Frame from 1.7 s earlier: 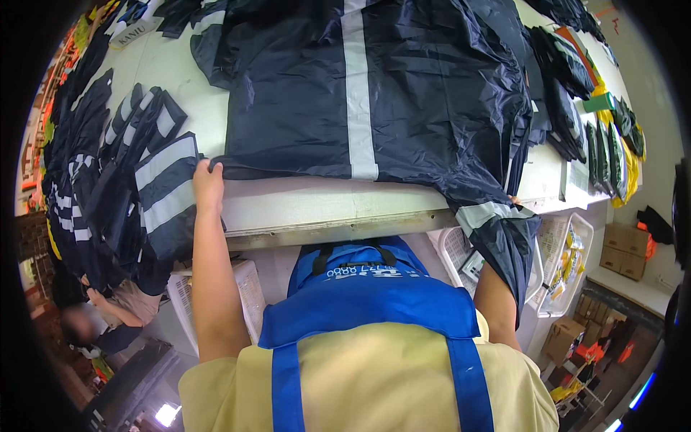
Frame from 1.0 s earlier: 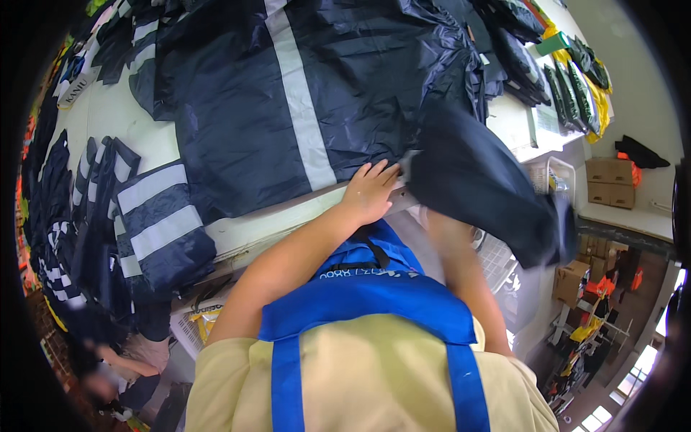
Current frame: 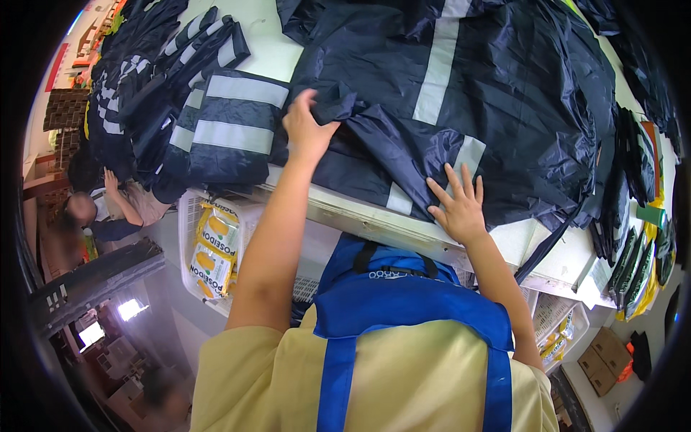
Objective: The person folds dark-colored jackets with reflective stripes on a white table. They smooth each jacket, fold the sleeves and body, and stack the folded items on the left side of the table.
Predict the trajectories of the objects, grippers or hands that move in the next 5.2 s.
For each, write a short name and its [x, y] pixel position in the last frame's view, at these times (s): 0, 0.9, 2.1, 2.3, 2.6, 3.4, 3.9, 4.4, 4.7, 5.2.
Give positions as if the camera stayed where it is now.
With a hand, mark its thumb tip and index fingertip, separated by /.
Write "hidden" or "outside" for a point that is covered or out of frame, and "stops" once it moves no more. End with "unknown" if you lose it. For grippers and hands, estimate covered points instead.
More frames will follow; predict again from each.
navy rain jacket with reflective stripe: [448, 108] [421, 100] [418, 87] [418, 87] [418, 87] [418, 87] [424, 102] [444, 102] [429, 109] [421, 106]
folded navy pants with two reflective stripes: [238, 124] [238, 124] [255, 128] [259, 131] [186, 113] [176, 125] stops
left hand: [335, 121]/[313, 99] [347, 146]/[349, 99] [227, 132]/[207, 130] [235, 135]/[233, 132] [156, 123]/[163, 113] [264, 119]/[259, 114] [290, 154]/[288, 136] [346, 90]/[346, 63] [317, 86]/[308, 61] [324, 4]/[320, 4]
right hand: [434, 208]/[434, 182] [407, 163]/[406, 153] [453, 194]/[464, 169] [455, 194]/[466, 168] [457, 193]/[467, 168] [456, 195]/[467, 170] [465, 196]/[482, 174] [453, 214]/[473, 190] [539, 165]/[552, 147] [573, 42]/[568, 44]

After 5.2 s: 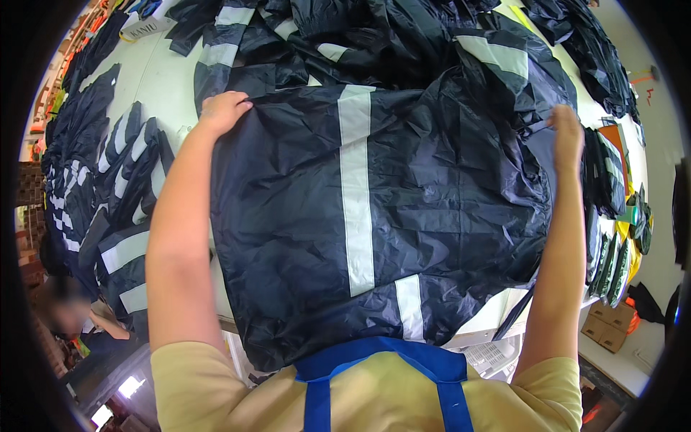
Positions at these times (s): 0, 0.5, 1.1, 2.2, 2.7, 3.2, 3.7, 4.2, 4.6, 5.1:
navy rain jacket with reflective stripe: [378, 211] [381, 200] [395, 211] [379, 243] [382, 238] [380, 245] [379, 259] [380, 209] [377, 215] [388, 248]
left hand: [251, 104]/[246, 102] [246, 95]/[242, 92] [310, 206]/[309, 171] [218, 293]/[230, 290] [252, 296]/[238, 278] [274, 325]/[263, 307] [247, 345]/[247, 341] [229, 242]/[232, 235] [242, 265]/[239, 259] [249, 291]/[236, 282]
right hand: [546, 107]/[539, 107] [540, 76]/[537, 82] [550, 224]/[565, 224] [498, 271]/[509, 259] [414, 302]/[433, 279] [435, 323]/[446, 304] [444, 350]/[438, 342] [452, 226]/[466, 214] [493, 262]/[502, 247] [499, 310]/[505, 311]

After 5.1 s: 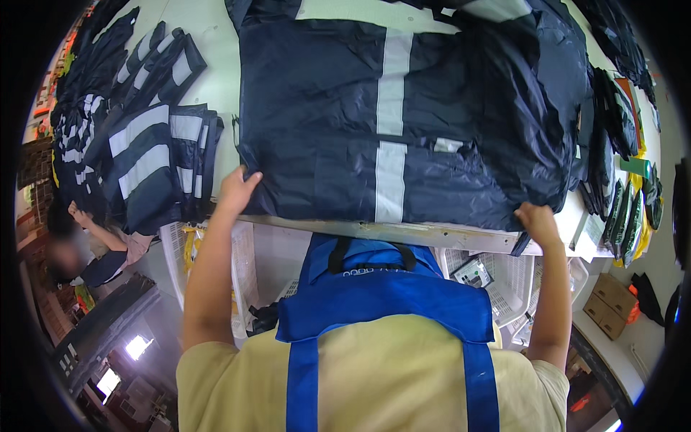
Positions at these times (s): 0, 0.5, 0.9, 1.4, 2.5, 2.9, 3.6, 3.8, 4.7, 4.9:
navy rain jacket with reflective stripe: [405, 124] [398, 129] [394, 128] [407, 96] [400, 136] [409, 143] [407, 139] [405, 138] [393, 117] [378, 118]
left hand: [256, 173]/[243, 168] [324, 153]/[322, 124] [315, 63]/[311, 38] [485, 107]/[491, 78] [424, 35]/[455, 27] [400, 37]/[375, 24] [287, 66]/[280, 65] [302, 62]/[296, 62] [384, 29]/[385, 7] [276, 64]/[250, 54]
right hand: [520, 211]/[526, 214] [461, 162]/[470, 130] [520, 87]/[523, 84] [502, 77]/[495, 62] [441, 138]/[454, 108] [452, 128]/[470, 111] [516, 161]/[515, 149] [507, 158]/[505, 147] [434, 94]/[446, 64] [435, 95]/[445, 66]

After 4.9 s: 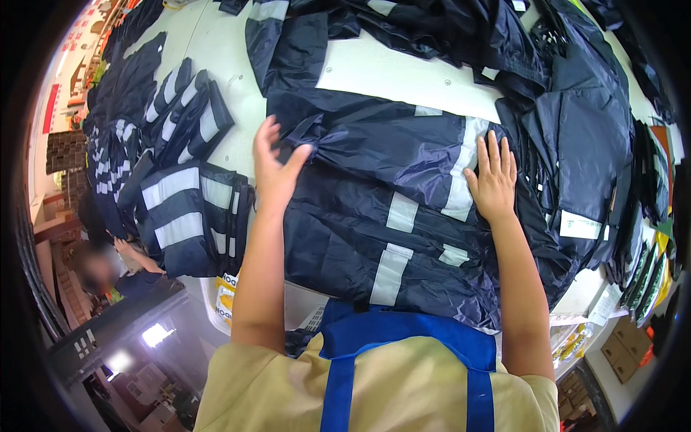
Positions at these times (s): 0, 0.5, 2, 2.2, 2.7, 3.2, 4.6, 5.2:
navy rain jacket with reflective stripe: [405, 205] [392, 210] [402, 209] [404, 212] [370, 249] [393, 204] [400, 196] [395, 251]
left hand: [302, 143]/[276, 126] [241, 169]/[254, 177] [371, 253]/[385, 246] [283, 223]/[287, 215] [290, 212]/[304, 193] [253, 124]/[269, 123] [315, 92]/[317, 75] [281, 228]/[276, 211]

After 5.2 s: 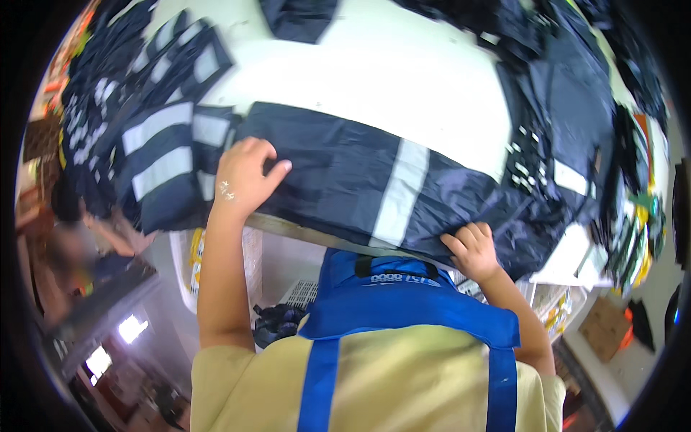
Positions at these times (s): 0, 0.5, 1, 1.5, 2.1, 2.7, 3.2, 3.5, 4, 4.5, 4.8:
navy rain jacket with reflective stripe: [405, 189] [413, 205] [408, 200] [404, 206] [434, 194] [448, 199] [449, 199] [433, 195] [413, 152] [413, 152] [459, 235]
folded navy pants with two reflective stripes: [162, 164] [162, 164] [162, 164] [162, 164] [162, 164] [162, 164] [162, 164] [162, 164] [158, 180] [390, 175] [386, 183]
left hand: [279, 170]/[274, 153] [312, 182]/[310, 153] [327, 181]/[326, 152] [275, 184]/[249, 165] [299, 188]/[286, 175] [396, 229]/[400, 163] [394, 229]/[390, 186] [392, 227]/[386, 188] [395, 213]/[391, 181] [385, 212]/[390, 188] [304, 228]/[308, 226]
right hand: [455, 251]/[445, 238] [546, 214]/[545, 206] [385, 248]/[392, 209] [545, 234]/[556, 204] [383, 214]/[405, 174] [429, 158]/[399, 151] [409, 176]/[445, 152] [305, 182]/[328, 124] [173, 174]/[182, 174] [446, 167]/[421, 143] [448, 176]/[424, 144]

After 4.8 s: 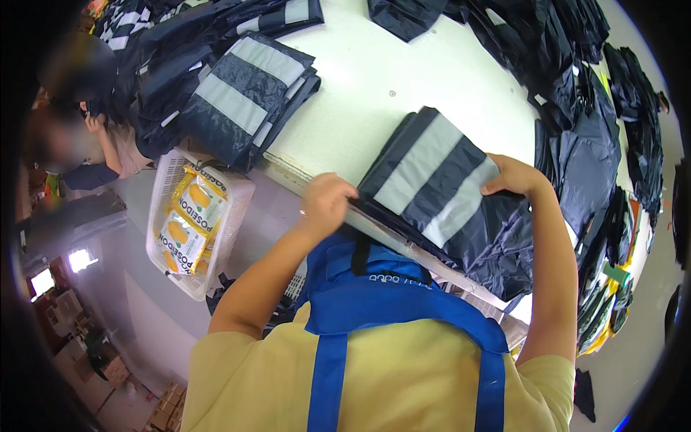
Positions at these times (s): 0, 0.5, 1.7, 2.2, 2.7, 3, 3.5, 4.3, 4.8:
navy rain jacket with reflective stripe: [491, 243] [511, 236] [544, 214] [497, 209] [500, 207] [488, 209] [479, 210] [501, 229] [507, 238]
folded navy pants with two reflective stripes: [434, 184] [451, 196] [444, 207] hidden hidden hidden hidden hidden hidden
left hand: [344, 198]/[350, 197] [427, 220]/[450, 195] [472, 234]/[500, 213] [474, 220]/[493, 201] [425, 216]/[448, 211] [418, 233]/[446, 235] [457, 222]/[474, 199] [459, 190]/[467, 176] [472, 192]/[472, 184]
right hand: [487, 196]/[471, 164] [446, 219]/[468, 186] [597, 222]/[608, 199] [457, 268]/[479, 229] [445, 276]/[478, 250] [450, 271]/[456, 255] [449, 216]/[480, 201] [525, 237]/[537, 227] [540, 260]/[545, 257]

